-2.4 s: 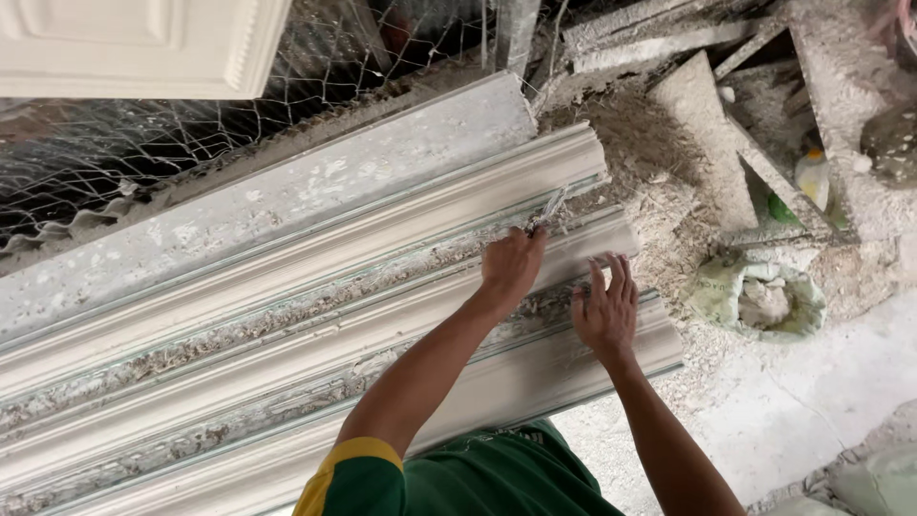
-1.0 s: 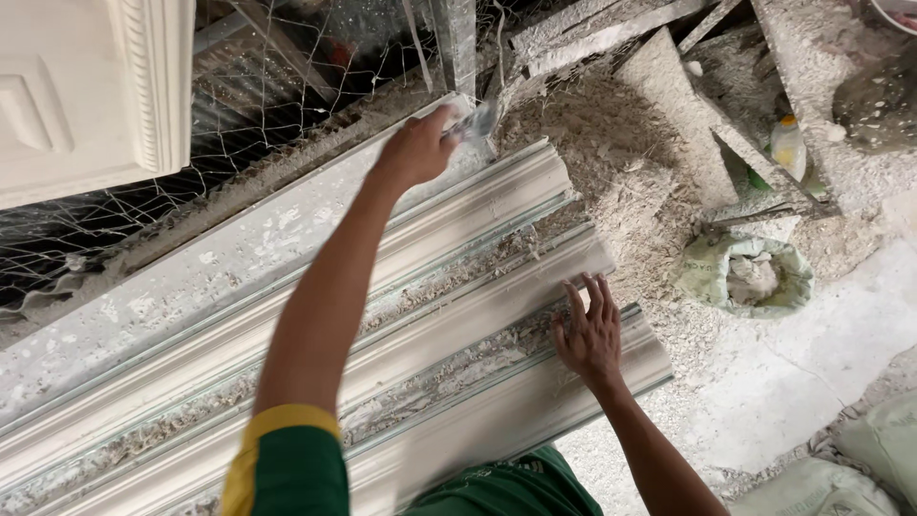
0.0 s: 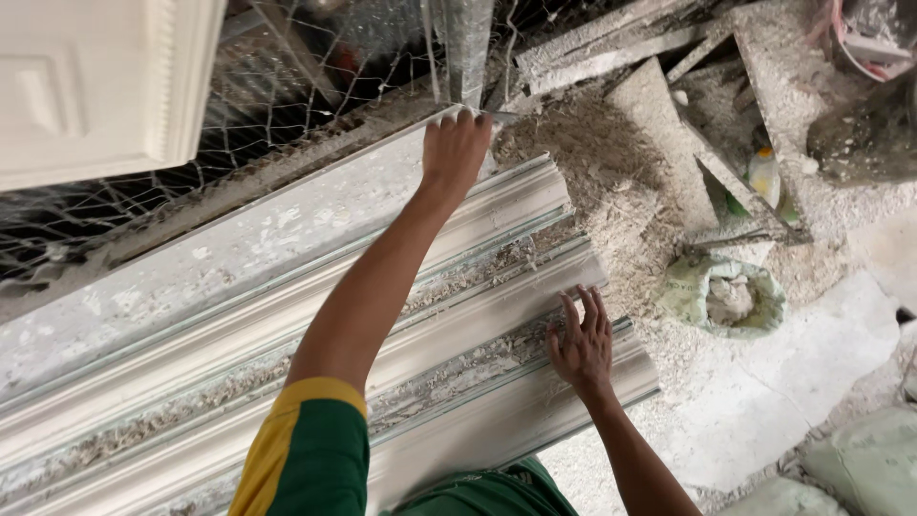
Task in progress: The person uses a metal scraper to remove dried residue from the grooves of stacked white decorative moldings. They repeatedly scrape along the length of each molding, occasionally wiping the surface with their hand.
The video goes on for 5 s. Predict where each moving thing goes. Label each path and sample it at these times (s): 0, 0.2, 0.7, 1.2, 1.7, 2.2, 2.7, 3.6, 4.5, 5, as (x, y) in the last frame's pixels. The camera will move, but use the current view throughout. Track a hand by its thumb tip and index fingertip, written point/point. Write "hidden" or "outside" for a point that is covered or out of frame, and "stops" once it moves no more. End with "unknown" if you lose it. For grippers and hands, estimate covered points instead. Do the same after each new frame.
metal scraper with dark handle: (491, 118) (434, 254) (300, 485) outside outside outside outside outside outside outside
left hand: (483, 140)/(474, 128) (441, 258)/(430, 232) (316, 514)/(288, 500) outside outside outside outside outside outside outside
right hand: (554, 323)/(567, 292) (554, 314)/(566, 285) (456, 340)/(452, 314) outside outside outside outside outside outside outside

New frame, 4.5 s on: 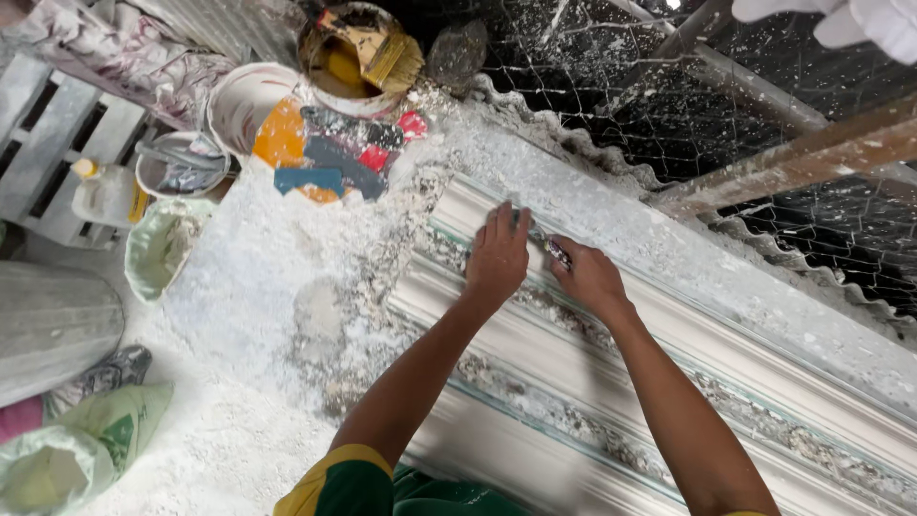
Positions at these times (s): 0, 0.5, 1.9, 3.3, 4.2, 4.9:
metal scraper with dark handle: (546, 244) (539, 241) (577, 240) (628, 276) (501, 212) (510, 222)
left hand: (522, 244)/(522, 213) (512, 241)/(513, 234) (488, 234)/(471, 202) (609, 274)/(603, 269) (482, 211)/(510, 214) (497, 221)/(527, 224)
right hand: (555, 265)/(554, 239) (544, 256)/(543, 240) (572, 246)/(573, 241) (719, 407)/(745, 397) (704, 403)/(734, 396) (698, 404)/(731, 397)

